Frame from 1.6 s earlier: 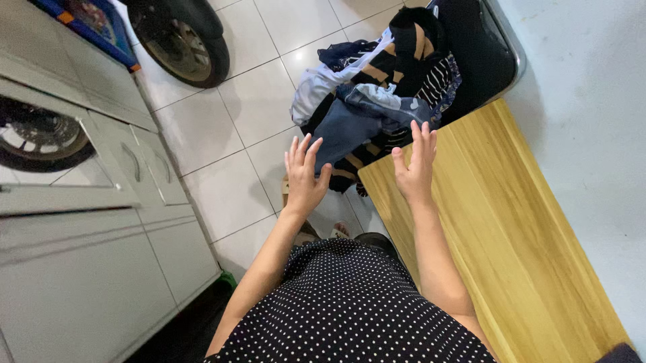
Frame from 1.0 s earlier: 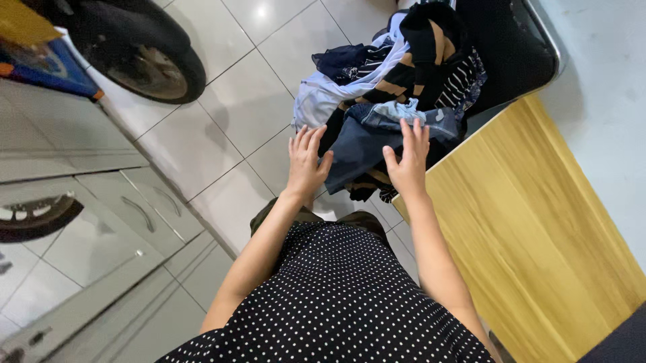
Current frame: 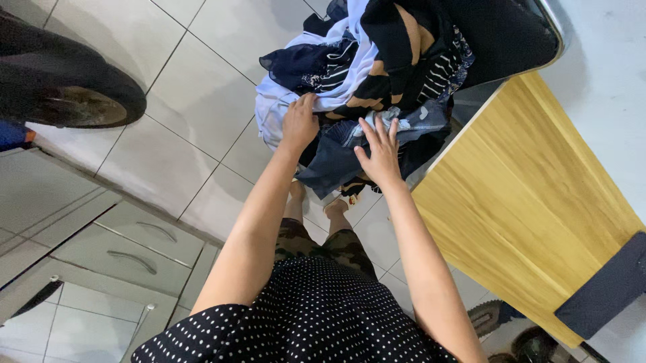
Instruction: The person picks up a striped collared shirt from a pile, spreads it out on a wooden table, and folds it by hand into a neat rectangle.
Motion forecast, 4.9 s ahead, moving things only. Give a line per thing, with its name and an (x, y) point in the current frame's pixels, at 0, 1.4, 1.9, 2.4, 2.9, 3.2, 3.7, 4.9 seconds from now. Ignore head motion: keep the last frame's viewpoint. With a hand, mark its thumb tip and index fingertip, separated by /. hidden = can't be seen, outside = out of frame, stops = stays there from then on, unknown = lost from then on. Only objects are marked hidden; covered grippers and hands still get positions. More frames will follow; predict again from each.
dark green and white striped collared shirt: (333, 93) (346, 105) (337, 153) (350, 232) (421, 262) (468, 260) (581, 284) outside
left hand: (313, 118)/(315, 95) (327, 145)/(330, 132) (302, 172)/(309, 159) (322, 228)/(333, 216) (478, 335)/(494, 322) (473, 296)/(474, 241) (466, 286)/(479, 240) outside
right hand: (356, 149)/(361, 119) (359, 152)/(362, 110) (352, 150)/(364, 110) (354, 174)/(401, 132) (411, 226)/(413, 206) (497, 252)/(486, 232) (620, 332)/(609, 293) outside

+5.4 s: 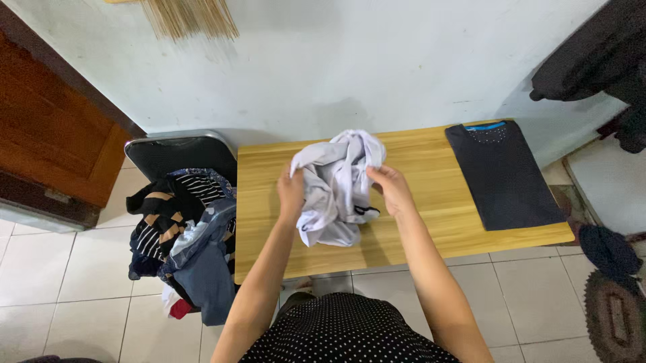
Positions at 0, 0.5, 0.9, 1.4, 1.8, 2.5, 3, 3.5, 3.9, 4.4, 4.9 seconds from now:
dark green and white striped collared shirt: (336, 187) (333, 192) (333, 199) (340, 196) (330, 205) (339, 194) (350, 193) (326, 205) (331, 210) (339, 191) (351, 194)
left hand: (299, 170)/(301, 164) (356, 207)/(347, 172) (335, 185)/(336, 175) (317, 162)/(330, 162) (326, 159)/(334, 164) (316, 188)/(307, 176) (309, 176)/(322, 175) (316, 160)/(334, 160) (304, 176)/(305, 171) (330, 182)/(328, 176) (316, 178)/(318, 181)
right hand: (370, 170)/(366, 170) (386, 153)/(375, 149) (383, 155)/(374, 155) (400, 150)/(392, 152) (345, 195)/(346, 191) (377, 151)/(369, 146) (410, 148)/(409, 144) (339, 199)/(342, 168) (365, 171)/(359, 173) (365, 151)/(354, 150) (391, 146)/(377, 145)

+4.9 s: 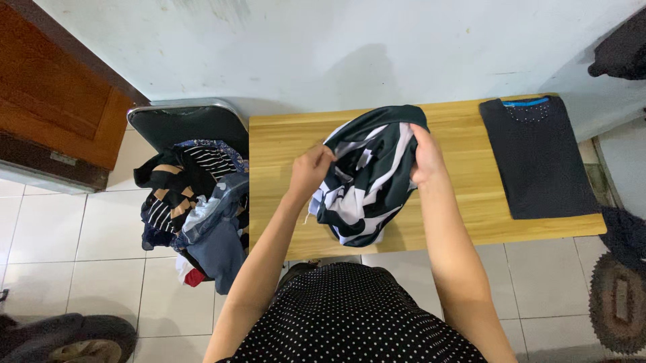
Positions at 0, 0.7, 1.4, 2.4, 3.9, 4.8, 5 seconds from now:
dark green and white striped collared shirt: (365, 173) (364, 171) (337, 169) (338, 167) (341, 169) (350, 173) (352, 171)
left hand: (328, 155)/(330, 159) (317, 129)/(326, 135) (274, 118)/(284, 111) (333, 146)/(326, 150) (316, 121)/(326, 106) (340, 155)/(335, 135) (318, 143)/(320, 133)
right hand: (412, 122)/(396, 121) (422, 115)/(420, 109) (379, 148)/(379, 138) (390, 119)/(377, 114) (364, 143)/(371, 135) (382, 109)/(364, 105) (403, 97)/(389, 97)

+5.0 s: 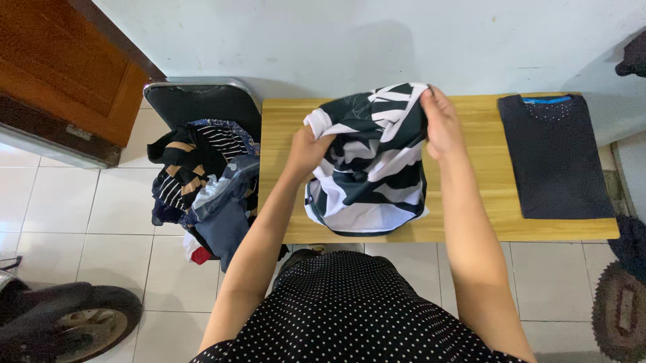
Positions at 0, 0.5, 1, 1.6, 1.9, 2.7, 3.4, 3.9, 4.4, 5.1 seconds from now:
dark green and white striped collared shirt: (365, 163) (363, 170) (364, 175) (355, 173) (356, 177) (360, 170) (358, 154) (351, 164) (367, 145) (373, 168)
left hand: (333, 133)/(335, 123) (332, 123)/(349, 124) (325, 122)/(344, 119) (335, 142)/(331, 125) (349, 157)/(341, 145) (302, 130)/(300, 125) (308, 111)/(308, 93) (330, 120)/(319, 87) (334, 145)/(319, 108) (331, 115)/(343, 119)
right hand: (424, 91)/(409, 91) (399, 121)/(393, 126) (349, 175)/(359, 148) (375, 136)/(356, 143) (353, 149)/(346, 156) (408, 124)/(404, 118) (410, 119)/(435, 89) (369, 145)/(369, 141) (413, 81)/(403, 72) (376, 125)/(387, 106)

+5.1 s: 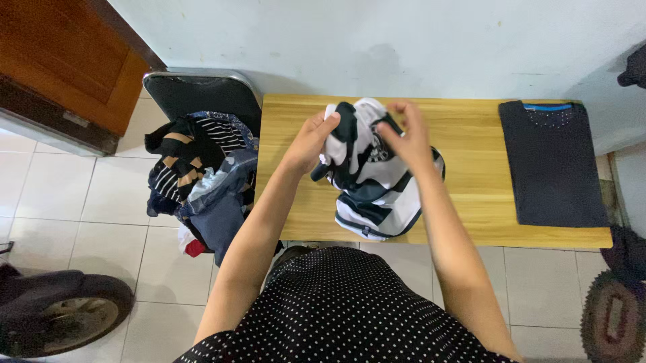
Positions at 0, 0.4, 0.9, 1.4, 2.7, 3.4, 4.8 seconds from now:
dark green and white striped collared shirt: (376, 169) (374, 167) (369, 162) (368, 164) (367, 156) (362, 163) (380, 155)
left hand: (336, 114)/(348, 119) (351, 136)/(345, 95) (326, 143)/(330, 118) (330, 130)/(329, 106) (285, 137)/(275, 121) (292, 128)/(282, 110) (315, 147)/(302, 121)
right hand: (380, 126)/(392, 108) (363, 154)/(366, 150) (413, 105)/(407, 110) (357, 145)/(355, 150) (450, 126)/(452, 112) (436, 129)/(440, 123) (452, 109)/(448, 106)

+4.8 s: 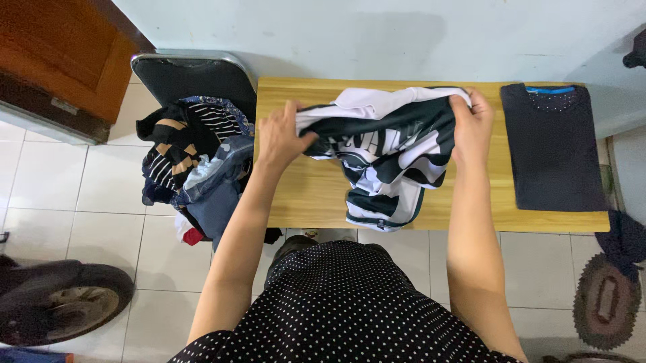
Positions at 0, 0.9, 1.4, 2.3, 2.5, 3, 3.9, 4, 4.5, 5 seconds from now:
dark green and white striped collared shirt: (382, 143) (369, 140) (357, 113) (379, 69) (371, 69) (365, 72) (335, 114) (328, 121) (324, 130) (311, 136)
left hand: (314, 136)/(301, 108) (297, 122)/(288, 101) (246, 61)/(243, 55) (247, 8)/outside (236, 4)/outside outside (263, 45)/(280, 45) (267, 50)/(283, 47) (257, 86)/(265, 73) (247, 155)/(228, 127)
right hand: (457, 95)/(453, 92) (465, 80)/(446, 77) (473, 34)/(458, 24) outside outside outside (388, 68)/(403, 42) (363, 91)/(364, 78) (307, 162)/(299, 139) (307, 171)/(309, 162)

